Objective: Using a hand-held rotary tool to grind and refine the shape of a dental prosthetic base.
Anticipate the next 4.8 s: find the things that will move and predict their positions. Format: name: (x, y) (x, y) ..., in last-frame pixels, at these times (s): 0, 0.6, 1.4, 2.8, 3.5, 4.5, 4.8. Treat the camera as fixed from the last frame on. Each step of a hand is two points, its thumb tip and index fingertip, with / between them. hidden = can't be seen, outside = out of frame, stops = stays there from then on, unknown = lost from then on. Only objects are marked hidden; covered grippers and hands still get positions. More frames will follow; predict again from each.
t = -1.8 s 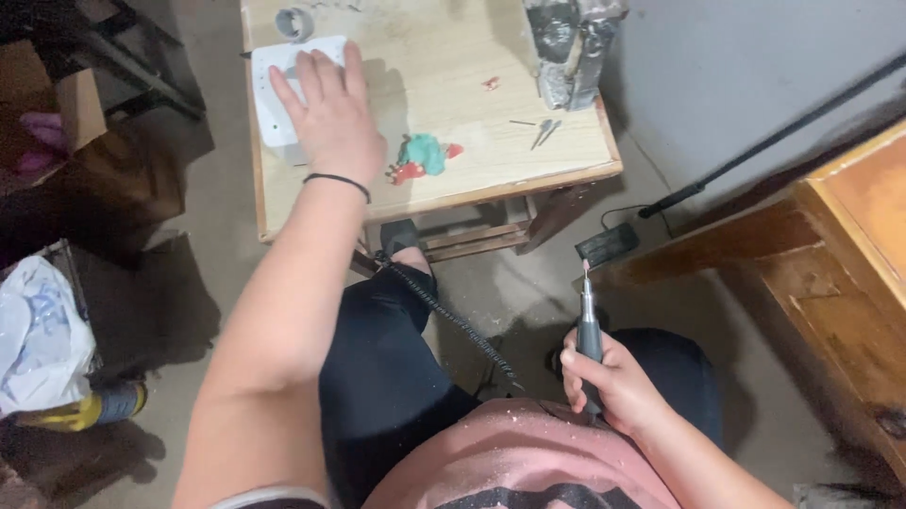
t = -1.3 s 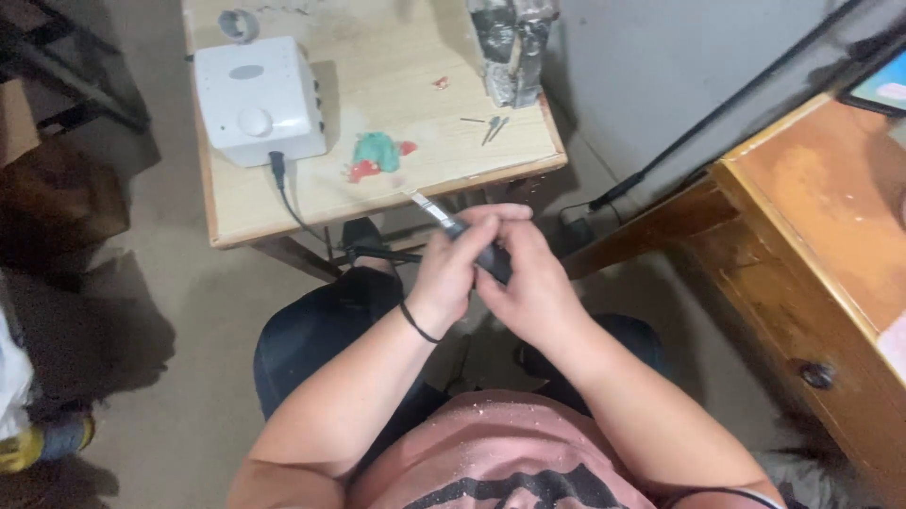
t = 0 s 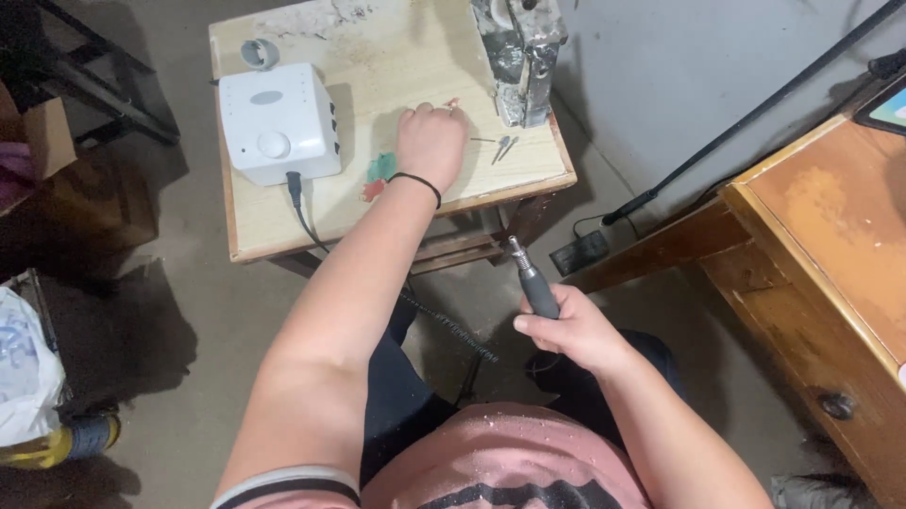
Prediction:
dark rotary handpiece with coiled cord: (539, 293) (554, 286) (526, 310) (562, 305) (567, 309) (610, 326) (600, 340)
pink partial denture with white teeth: (372, 189) (372, 189) (372, 189) (372, 189) (378, 188) (535, 311) (530, 335)
thin metal bur: (483, 140) (481, 180) (477, 276) (566, 231) (582, 242) (644, 300) (624, 328)
left hand: (455, 126)/(451, 135) (479, 131)/(477, 133) (474, 253)/(461, 251) (322, 138)/(298, 72) (378, 195)/(362, 194) (533, 323)/(527, 307) (527, 361)/(529, 318)
right hand: (513, 323)/(526, 323) (527, 313)/(538, 317) (495, 327)/(499, 300) (553, 300)/(546, 292) (559, 290)/(548, 305) (546, 321)/(553, 291) (531, 339)/(531, 314)

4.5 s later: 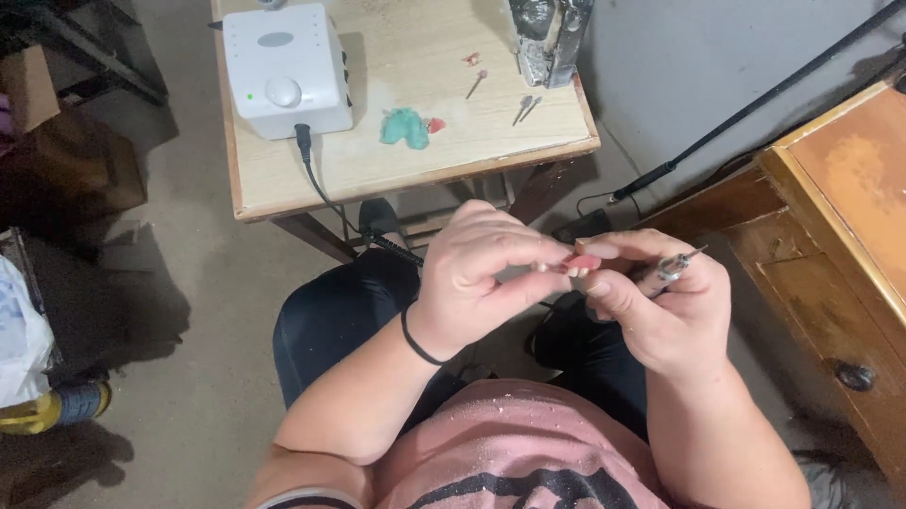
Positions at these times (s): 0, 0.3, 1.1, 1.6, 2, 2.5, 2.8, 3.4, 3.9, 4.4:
dark rotary handpiece with coiled cord: (651, 283) (646, 294) (621, 291) (615, 284) (613, 280) (608, 288) (606, 287) (581, 310) (572, 310) (571, 306)
pink partial denture with white teeth: (575, 264) (569, 290) (530, 278) (547, 270) (532, 284) (524, 281) (524, 276) (519, 297) stops
thin metal bur: (698, 252) (683, 278) (625, 273) (624, 256) (607, 264) (602, 273) (600, 272) (555, 309) stops
left hand: (572, 277)/(569, 259) (562, 318)/(565, 274) (557, 318)/(539, 274) (542, 280)/(551, 277) (537, 284)/(552, 280) (527, 281)/(528, 285) (521, 276)/(532, 279) (520, 294)/(520, 311) stops
right hand: (581, 277)/(589, 247) (571, 293)/(570, 267) (568, 302)/(562, 269) (551, 291)/(564, 292) (573, 279)/(567, 258) (572, 299)/(566, 281) (577, 296)/(558, 266) (524, 328)/(608, 315) (524, 324)/(597, 314) (530, 316)/(593, 307)

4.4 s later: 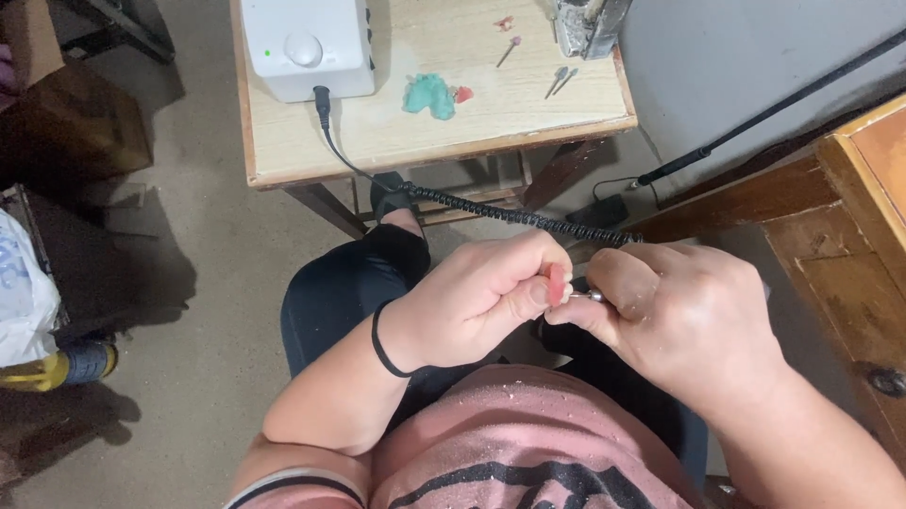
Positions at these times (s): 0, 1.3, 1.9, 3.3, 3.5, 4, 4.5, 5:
dark rotary handpiece with coiled cord: (600, 296) (615, 316) (605, 306) (645, 307) (666, 288) (643, 298) (610, 291) (601, 297)
pink partial denture with white teeth: (558, 284) (559, 311) (560, 308) (565, 283) (578, 266) (558, 280) (550, 283) (549, 294)
thin metal bur: (578, 294) (589, 318) (581, 307) (643, 306) (702, 273) (643, 296) (593, 285) (573, 294)
left hand: (554, 280)/(552, 295) (557, 308)/(558, 319) (558, 303)/(556, 311) (550, 260)/(546, 305) (569, 284)/(579, 243) (551, 265)/(562, 260) (544, 271)/(548, 273) (539, 287)/(554, 277)
right hand: (555, 303)/(623, 298) (568, 341)/(607, 301) (562, 326)/(606, 295) (563, 300)/(564, 273) (584, 294)/(601, 269) (587, 310)/(569, 280) (565, 308)/(605, 293) (555, 314)/(619, 305)

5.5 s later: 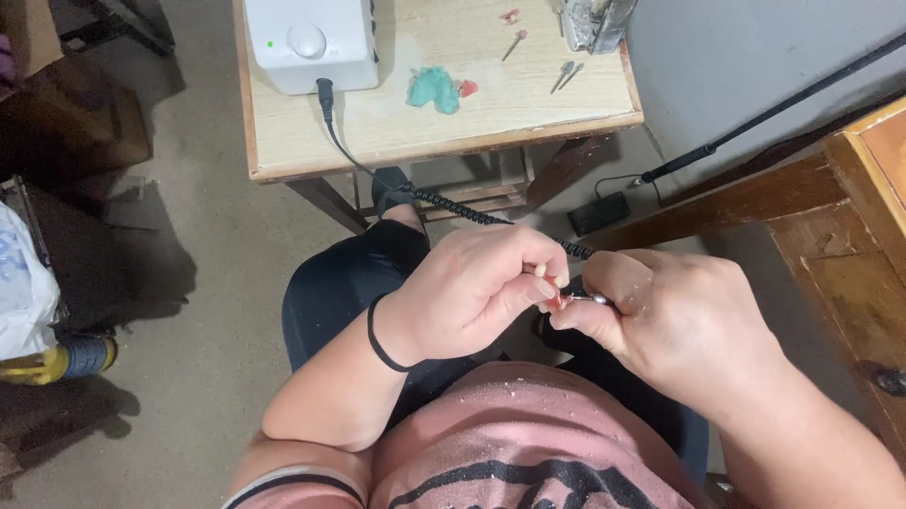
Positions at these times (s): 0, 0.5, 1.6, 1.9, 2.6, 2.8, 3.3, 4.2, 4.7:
thin metal bur: (575, 297) (576, 313) (580, 312) (582, 317) (579, 315) (579, 315) (580, 316) (580, 316) (598, 296)
left hand: (547, 274)/(551, 280) (551, 287)/(559, 291) (553, 285)/(566, 289) (554, 286)/(571, 292) (554, 287)/(567, 292) (557, 288)/(567, 294) (555, 287)/(568, 295) (556, 287)/(568, 295) (559, 270)/(551, 270)
right hand: (560, 312)/(612, 301) (551, 328)/(592, 305) (559, 330)/(597, 310) (550, 326)/(597, 316) (555, 335)/(576, 306) (554, 336)/(577, 305) (557, 336)/(579, 306) (559, 335)/(574, 305) (577, 318)/(612, 302)

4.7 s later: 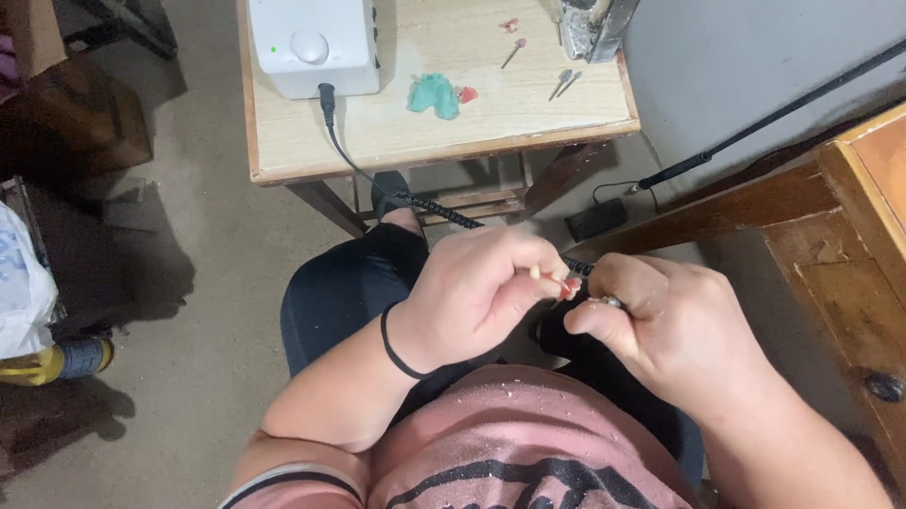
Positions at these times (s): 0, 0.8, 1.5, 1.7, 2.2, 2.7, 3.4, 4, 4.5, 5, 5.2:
dark rotary handpiece with coiled cord: (612, 303) (603, 290) (601, 294) (601, 294) (602, 291) (602, 291) (602, 293) (602, 310) (597, 316) stops
pink partial denture with white teeth: (561, 284) (562, 285) (563, 292) (564, 292) (565, 292) (566, 292) (566, 292) (553, 306) (559, 306) stops
thin metal bur: (593, 300) (583, 286) (580, 291) (581, 291) (582, 289) (582, 290) (581, 290) (580, 313) stops
left hand: (555, 273)/(547, 273) (554, 282)/(552, 282) (544, 277)/(553, 291) (551, 280)/(553, 293) (553, 278)/(556, 291) (553, 282)/(557, 294) (550, 281)/(558, 291) (550, 293)/(564, 298) (558, 292)/(569, 298) stops
right hand: (572, 320)/(607, 306) (572, 291)/(623, 291) (567, 297)/(624, 292) (568, 298)/(630, 297) (567, 298)/(628, 291) (566, 298)/(630, 300) (563, 299)/(627, 295) (564, 334)/(580, 301) (569, 342)/(570, 321) stops

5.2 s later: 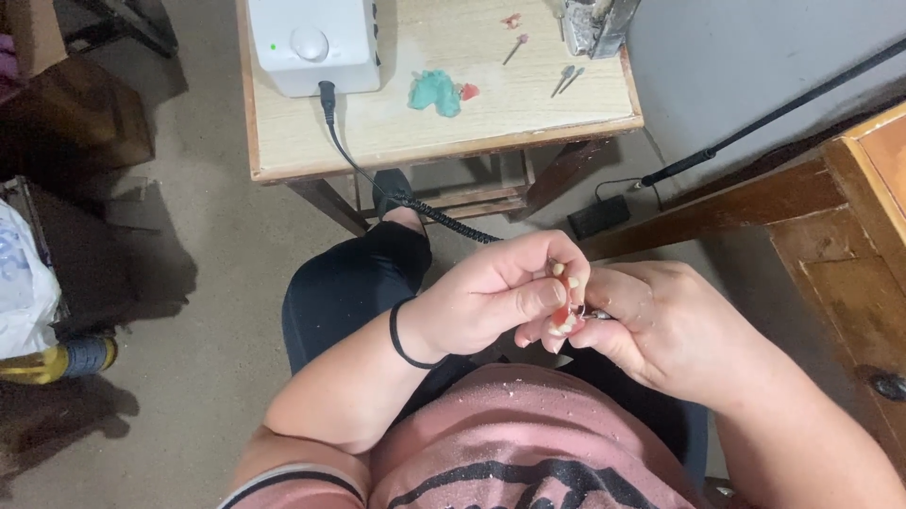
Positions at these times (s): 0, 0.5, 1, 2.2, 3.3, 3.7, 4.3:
pink partial denture with white teeth: (563, 303) (564, 300) (564, 297) (557, 283) (561, 296) stops
thin metal bur: (583, 315) (585, 315) (587, 314) (583, 296) (583, 312) stops
left hand: (561, 286)/(572, 298) (560, 287)/(574, 295) (562, 283)/(574, 293) (557, 270)/(561, 279) (561, 282)/(567, 296) (560, 280)/(567, 294) (558, 276)/(563, 290)
right hand: (576, 339)/(571, 317) (576, 335)/(571, 317) (579, 331)/(575, 312) (578, 301)/(619, 303) (567, 326)/(599, 312) (567, 322)/(597, 308) (566, 315)/(606, 304)

